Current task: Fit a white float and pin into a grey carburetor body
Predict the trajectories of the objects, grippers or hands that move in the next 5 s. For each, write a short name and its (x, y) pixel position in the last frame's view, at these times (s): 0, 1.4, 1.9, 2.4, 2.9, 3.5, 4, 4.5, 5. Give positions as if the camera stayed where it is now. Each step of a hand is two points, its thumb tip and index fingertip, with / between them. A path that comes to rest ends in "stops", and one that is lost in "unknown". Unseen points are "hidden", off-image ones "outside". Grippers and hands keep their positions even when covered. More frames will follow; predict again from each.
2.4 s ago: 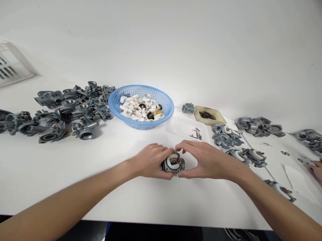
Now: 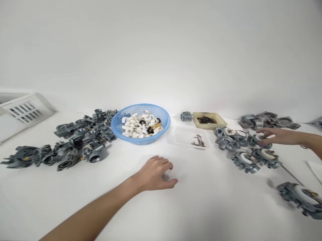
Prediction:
grey carburetor body: (21, 158) hidden hidden (17, 130) (184, 165) (186, 175) stops
right hand: (259, 133)/(260, 130) (200, 171)/(196, 169) (202, 167)/(199, 169) (203, 169)/(200, 170) (194, 180)/(188, 154) (194, 187)/(186, 162) (201, 174)/(189, 164) (197, 155)/(190, 151) (138, 124)/(138, 121)

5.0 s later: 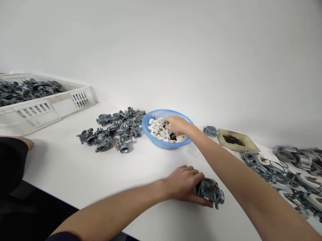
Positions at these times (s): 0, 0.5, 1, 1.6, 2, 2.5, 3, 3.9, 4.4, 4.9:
white plastic float: hidden (159, 124) (197, 148) (211, 186) (210, 186) stops
left hand: (213, 212)/(202, 184) (211, 213)/(206, 182) (211, 208)/(203, 183) (208, 204)/(205, 184) (211, 199)/(213, 179) (212, 195)/(212, 178) stops
right hand: (165, 127)/(165, 124) (159, 123)/(160, 120) (201, 142)/(200, 149) (213, 177)/(217, 183) (217, 171)/(215, 177) (218, 176)/(212, 181) (211, 208)/(212, 186) (210, 206)/(210, 187) (211, 204)/(209, 186) (212, 202)/(207, 184)

